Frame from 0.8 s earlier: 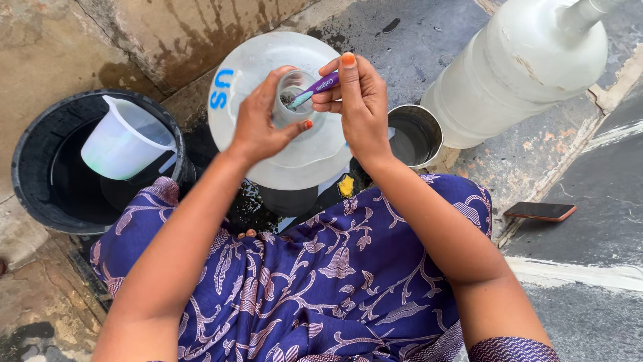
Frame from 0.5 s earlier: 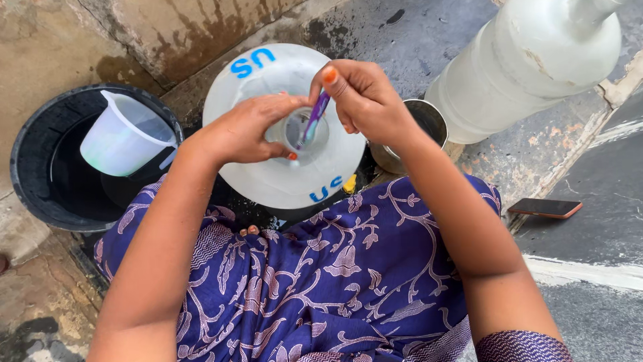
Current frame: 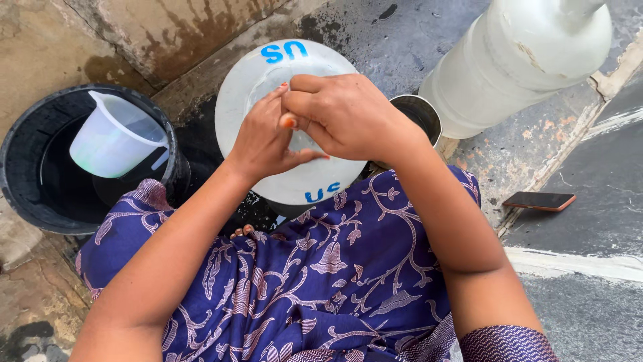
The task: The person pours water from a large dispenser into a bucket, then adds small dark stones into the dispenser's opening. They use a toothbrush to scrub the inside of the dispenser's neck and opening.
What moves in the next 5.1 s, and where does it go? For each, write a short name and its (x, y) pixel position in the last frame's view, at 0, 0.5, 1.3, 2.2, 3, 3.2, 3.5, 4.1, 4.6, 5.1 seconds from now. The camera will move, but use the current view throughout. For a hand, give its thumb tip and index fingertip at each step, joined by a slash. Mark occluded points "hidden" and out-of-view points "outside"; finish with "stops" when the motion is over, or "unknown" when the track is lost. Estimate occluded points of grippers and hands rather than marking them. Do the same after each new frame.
purple toothbrush: (297, 125) (323, 91) (330, 111) (342, 78) (342, 97) (332, 92) (380, 87) (381, 109) (313, 108) (358, 121)
left hand: (322, 152)/(308, 105) (306, 144)/(316, 83) (330, 148)/(319, 91) (314, 133)/(309, 71) (336, 133)/(309, 78) (330, 134)/(308, 72) (312, 139)/(314, 74) (308, 135)/(321, 76) (321, 139)/(303, 92) (292, 159)/(313, 113)
right hand: (292, 117)/(297, 110) (350, 43)/(327, 71) (325, 98)/(327, 99) (355, 32)/(350, 54) (353, 58)/(351, 82) (330, 52)/(332, 75) (425, 41)/(401, 67) (416, 69)/(398, 93) (308, 78)/(313, 95) (401, 73)/(376, 99)

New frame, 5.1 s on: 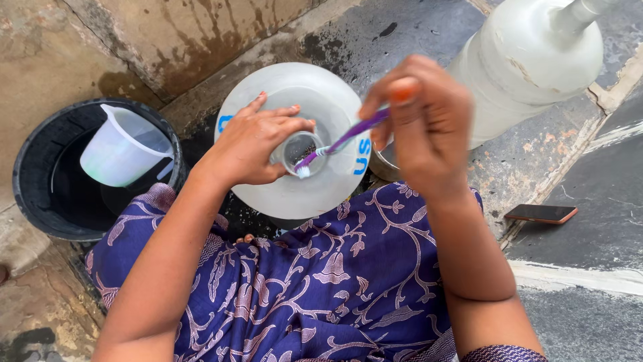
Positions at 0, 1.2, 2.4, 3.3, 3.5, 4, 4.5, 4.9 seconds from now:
translucent water jug with blue US lettering: (293, 142) (276, 133) (281, 134) (282, 133) (279, 133) (283, 130) (286, 130) (282, 143)
purple toothbrush: (352, 133) (320, 126) (310, 130) (325, 128) (316, 124) (317, 121) (317, 122) (336, 148)
left hand: (291, 169)/(311, 125) (298, 159)/(312, 109) (302, 152)/(312, 107) (311, 150)/(317, 99) (309, 154)/(323, 98) (308, 148)/(320, 99) (319, 146)/(309, 98) (304, 164)/(310, 114)
right hand: (391, 89)/(368, 113) (336, 100)/(328, 112) (306, 107)/(309, 114) (348, 109)/(345, 123) (317, 94)/(319, 106) (318, 84)/(319, 99) (324, 99)/(323, 104) (360, 135)/(357, 148)

